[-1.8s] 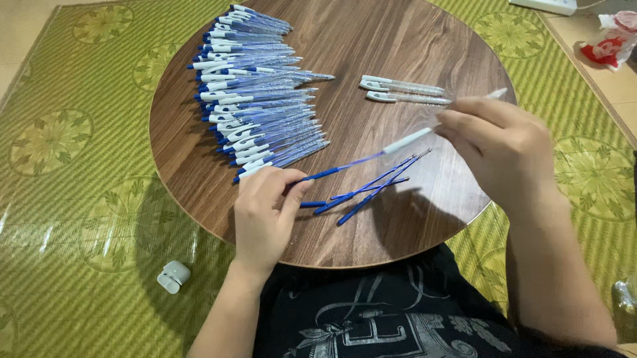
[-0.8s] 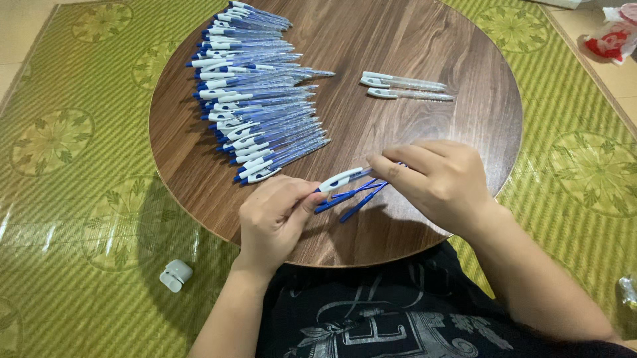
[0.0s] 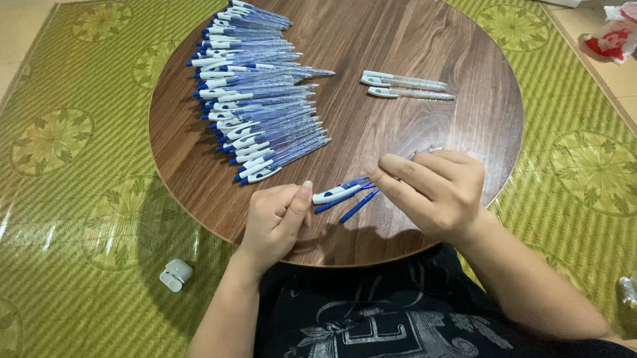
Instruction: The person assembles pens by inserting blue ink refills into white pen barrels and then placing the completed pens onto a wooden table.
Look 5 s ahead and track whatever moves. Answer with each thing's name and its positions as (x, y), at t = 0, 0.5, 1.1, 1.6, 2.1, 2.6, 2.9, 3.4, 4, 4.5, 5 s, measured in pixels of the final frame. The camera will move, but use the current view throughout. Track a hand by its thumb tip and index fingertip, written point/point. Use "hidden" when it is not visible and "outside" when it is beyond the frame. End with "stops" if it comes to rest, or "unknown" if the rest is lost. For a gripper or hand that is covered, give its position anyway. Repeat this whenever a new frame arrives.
clear pen barrel with white clip: (370, 179) (384, 178) (368, 180) (364, 188) (356, 170) (271, 140) hidden hidden hidden hidden hidden
clear pen barrel with white clip: (410, 94) (410, 94) (410, 94) (410, 94) (410, 94) (410, 94) (409, 99) (431, 109) (472, 111) (457, 129) (448, 135)
blue ink refill with plunger: (362, 182) (373, 183) (362, 182) (355, 190) (349, 172) (269, 141) hidden hidden hidden hidden hidden
blue ink refill with plunger: (343, 197) (343, 197) (343, 197) (343, 197) (343, 197) (343, 197) (343, 197) (343, 197) (379, 178) (383, 179) (390, 175)
left hand: (309, 183)/(308, 225) (315, 193)/(310, 234) (309, 186)/(303, 227) (306, 183)/(301, 228) (289, 172)/(294, 215) (219, 155)/(216, 187) (219, 156)/(206, 185) (329, 216)/(319, 207) (328, 206)/(310, 205) (331, 205)/(313, 208) (339, 197)/(325, 199)
right hand: (387, 173)/(374, 176) (383, 169)/(384, 183) (376, 167)/(373, 174) (371, 171)/(379, 188) (362, 163)/(364, 165) (419, 110)/(416, 96) (415, 101)/(417, 97) (433, 115)/(435, 114) (473, 116)/(463, 110) (459, 132)/(453, 123) (449, 139)/(442, 129)

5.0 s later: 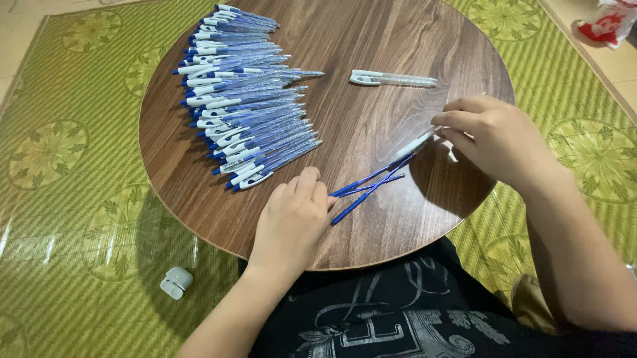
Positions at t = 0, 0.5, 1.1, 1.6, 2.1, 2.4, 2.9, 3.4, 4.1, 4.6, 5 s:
clear pen barrel with white clip: (436, 130) (461, 105) (430, 123) (386, 156) (385, 162) (386, 165) (390, 170) (395, 169) (271, 132) (264, 138) hidden
clear pen barrel with white clip: (391, 82) (391, 82) (391, 82) (391, 82) (391, 82) (391, 82) (391, 82) (391, 82) (391, 82) (392, 89) (409, 112)
blue ink refill with plunger: (376, 174) (363, 159) (367, 164) (376, 161) (376, 166) (382, 167) (380, 176) (386, 176) (269, 133) (264, 139) hidden
left hand: (332, 197)/(318, 200) (325, 190)/(307, 193) (326, 193)/(312, 195) (340, 181)/(332, 184) (333, 182)/(335, 184) (334, 180)/(337, 207) (331, 182)/(314, 228) (325, 183)/(331, 227) (239, 151)/(230, 146) (225, 157)/(226, 145) (224, 159)/(223, 144)
right hand: (441, 133)/(433, 123) (462, 104)/(458, 102) (435, 124)/(428, 118) (387, 163)/(379, 151) (387, 166)/(380, 157) (387, 165)/(382, 158) (386, 157)/(384, 164) (393, 157)/(391, 161) (387, 121)/(386, 101) (406, 90)/(403, 85) (429, 119)/(428, 110)

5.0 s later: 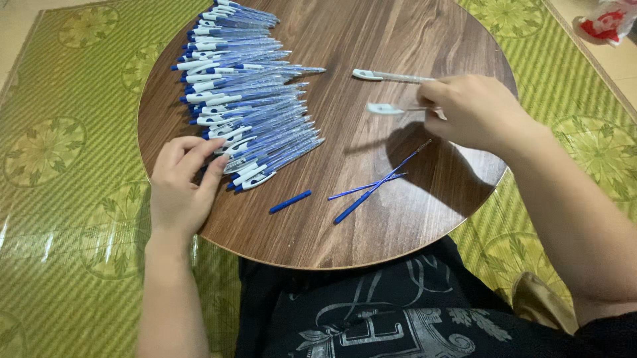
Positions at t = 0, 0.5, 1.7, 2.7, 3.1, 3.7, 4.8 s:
clear pen barrel with white clip: (412, 109) (455, 107) (421, 125) (532, 106) (523, 105) (520, 104) (506, 121)
blue ink refill with plunger: (380, 182) (383, 181) (364, 149) (372, 152) (372, 155) (370, 150) (373, 156)
left hand: (224, 156)/(224, 141) (352, 223)/(337, 211) (314, 196)/(317, 206) (320, 196)/(322, 201) (319, 198)/(322, 201) stops
right hand: (432, 117)/(431, 107) (456, 113)/(453, 103) (405, 153)/(421, 137) (440, 91)/(444, 79) (425, 99)/(435, 83) (439, 87)/(444, 76) (423, 112)/(431, 97)

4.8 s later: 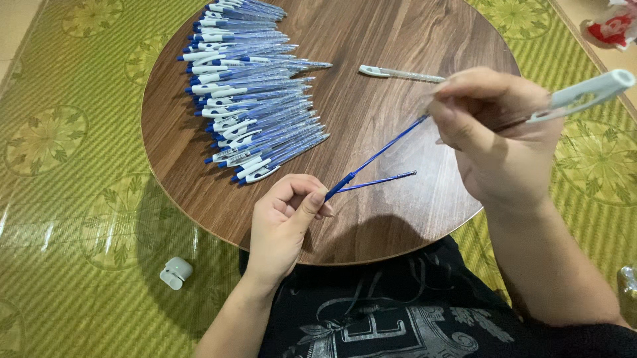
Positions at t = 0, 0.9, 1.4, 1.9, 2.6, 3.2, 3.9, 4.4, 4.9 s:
clear pen barrel with white clip: (527, 118) (499, 100) (502, 99) (393, 177) (391, 188) (260, 121) hidden hidden hidden
clear pen barrel with white clip: (402, 75) (402, 75) (402, 75) (402, 75) (402, 75) (402, 75) (423, 132) (409, 165) (436, 99)
blue ink refill with plunger: (378, 154) (381, 159) (383, 159) (373, 184) (377, 193) (258, 122) hidden hidden hidden
blue pen plunger tube: hidden hidden hidden hidden (296, 194) (296, 194) (301, 193) (319, 190) (335, 215)
left hand: (322, 193)/(322, 197) (323, 192)/(325, 196) (324, 192)/(324, 195) (323, 203)/(323, 207) (318, 197)/(324, 233) (211, 135)/(199, 166) (290, 201)/(273, 201) (307, 201)/(302, 198) (323, 225)/(321, 218)
right hand: (434, 110)/(443, 94) (464, 110)/(447, 89) (451, 105)/(516, 85) (364, 173)/(356, 180) (366, 196)/(357, 186) (421, 107)/(417, 76) (424, 148)/(410, 132) (390, 174)/(399, 163) (432, 106)/(430, 98)

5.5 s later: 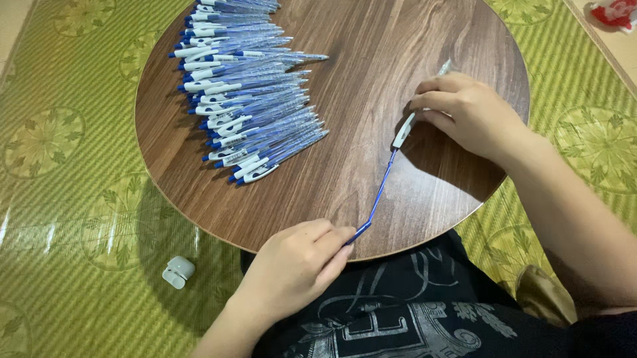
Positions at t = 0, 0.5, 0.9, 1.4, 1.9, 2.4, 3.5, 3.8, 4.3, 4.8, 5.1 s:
clear pen barrel with white clip: (422, 103) (423, 114) (428, 123) (420, 135) (423, 135) (424, 136) (386, 166) (393, 164) (379, 19) (369, 55) (361, 67)
thin blue ink refill: (382, 185) (384, 187) (379, 183) (367, 194) (358, 189) (358, 190) (377, 169) (384, 169) (374, 22) (366, 57) (356, 69)
blue pen plunger tube: (357, 233) (359, 228) (356, 222) (333, 221) (319, 221) (318, 222) (328, 178) (336, 176) (325, 132) (315, 94) (309, 73)
left hand: (350, 250)/(351, 237) (349, 244)/(343, 245) (347, 238)/(347, 230) (326, 235)/(324, 230) (308, 234)/(309, 229) (308, 236)/(307, 229) (340, 183)/(326, 180) (335, 186)/(334, 176) outside/(309, 35) (313, 47)/(304, 82) (304, 52)/(301, 93)
right hand: (421, 114)/(412, 106) (423, 126)/(415, 120) (427, 131)/(420, 125) (421, 143)/(411, 137) (421, 144)/(412, 139) (421, 143)/(413, 138) (374, 177)/(377, 160) (383, 170)/(384, 156) (364, 16)/(374, 23) (353, 59)/(362, 57) (350, 59)/(368, 70)

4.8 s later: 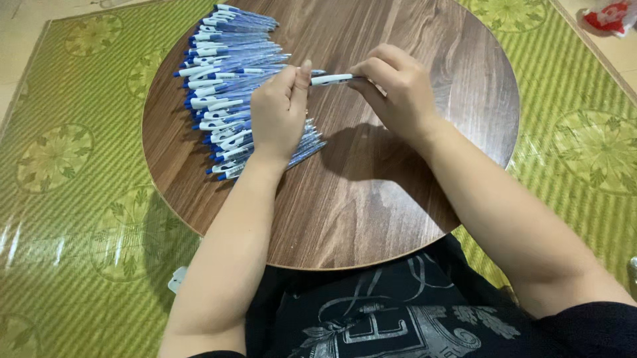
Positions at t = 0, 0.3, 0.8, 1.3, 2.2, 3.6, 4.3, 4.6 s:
clear pen barrel with white clip: (358, 77) (353, 86) (348, 87) (345, 91) (355, 72) (352, 83) stops
thin blue ink refill: (356, 78) (349, 87) (345, 88) (341, 92) (351, 74) (348, 84) stops
blue pen plunger tube: (311, 111) (306, 91) hidden hidden (311, 76) hidden hidden (307, 81)
left hand: (308, 67)/(301, 99) (300, 71)/(298, 108) (293, 69)/(295, 107) (290, 72)/(290, 106) (306, 75)/(317, 66) (305, 84)/(305, 102) (304, 77)/(306, 101) (300, 78)/(310, 96)
right hand: (347, 76)/(355, 74) (344, 78)/(361, 87) (336, 84)/(347, 82) (331, 91)/(343, 88) (347, 75)/(349, 66) (338, 84)/(343, 78) (339, 86)/(345, 83) (341, 86)/(347, 78)

